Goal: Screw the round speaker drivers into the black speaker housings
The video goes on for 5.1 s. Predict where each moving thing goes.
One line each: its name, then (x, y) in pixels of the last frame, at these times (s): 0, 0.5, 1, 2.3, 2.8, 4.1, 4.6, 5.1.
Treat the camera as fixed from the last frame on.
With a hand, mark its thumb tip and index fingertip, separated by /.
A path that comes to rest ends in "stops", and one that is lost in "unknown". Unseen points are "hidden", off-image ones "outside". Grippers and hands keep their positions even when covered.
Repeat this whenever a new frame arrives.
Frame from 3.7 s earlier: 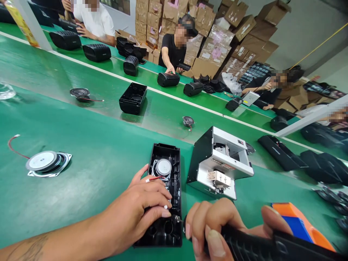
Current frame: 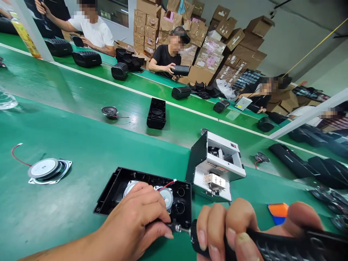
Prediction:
black electric screwdriver: hidden hidden (256, 234) (249, 244) outside (263, 231) (269, 238) hidden
black speaker housing with two drivers: (146, 197) (145, 197) (145, 197) (149, 197) (137, 204) (166, 221) (166, 222) (165, 218)
left hand: (175, 228)/(166, 228) (171, 231)/(164, 225) (159, 254)/(172, 200) (158, 193)/(170, 196) (144, 174)/(160, 177) (149, 205)/(167, 186) (150, 204)/(168, 187) (152, 198)/(165, 183)

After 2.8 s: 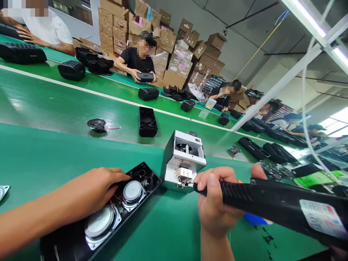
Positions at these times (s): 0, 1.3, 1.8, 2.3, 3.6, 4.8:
black electric screwdriver: (275, 203) (204, 204) (210, 209) hidden (206, 219) (184, 200)
black speaker housing with two drivers: (106, 216) (139, 224) (139, 226) (137, 222) (138, 227) (138, 221)
left hand: (113, 182)/(132, 182) (120, 213)/(140, 190) (121, 212)/(141, 190) (123, 206)/(138, 187) (121, 213)/(139, 190) (123, 203)/(136, 186)
right hand: (210, 172)/(255, 164) (171, 190)/(198, 176) (161, 197)/(182, 185) unknown

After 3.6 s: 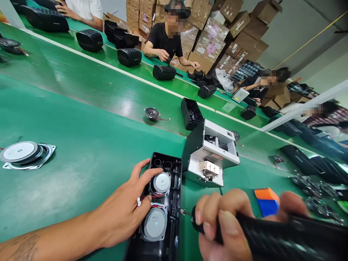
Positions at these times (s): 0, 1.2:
black electric screwdriver: (272, 238) (219, 198)
left hand: (143, 190)/(160, 173) (145, 182)/(157, 168)
right hand: (231, 208)/(267, 210) (176, 193)/(197, 177)

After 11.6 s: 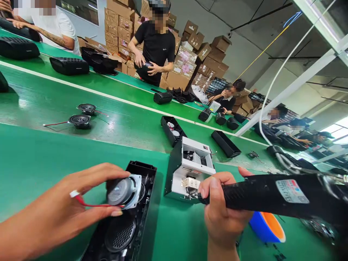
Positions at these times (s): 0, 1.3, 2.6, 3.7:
black electric screwdriver: (272, 194) (194, 150) (202, 167) (188, 202)
black speaker housing: (126, 216) (135, 201) (133, 205) (128, 219)
round silver speaker driver: (123, 191) (135, 187) (138, 189) (135, 192)
left hand: (111, 198)/(124, 179) (129, 200)/(147, 185) (128, 198)/(144, 190) (127, 201)/(144, 186)
right hand: (213, 176)/(239, 170) (157, 153)/(176, 139) (161, 164)/(166, 167) (168, 184)/(167, 195)

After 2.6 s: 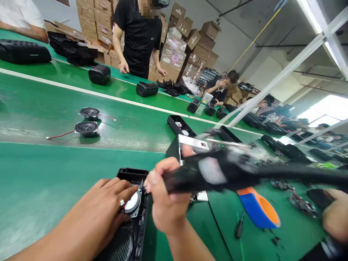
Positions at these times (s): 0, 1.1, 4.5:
black electric screwdriver: (207, 173) (198, 232) outside
black speaker housing: (128, 217) (123, 236) (109, 259)
round silver speaker driver: (132, 201) (129, 204) (122, 221)
right hand: (156, 173)/(163, 176) (167, 203)/(168, 220) (251, 218)/(307, 213)

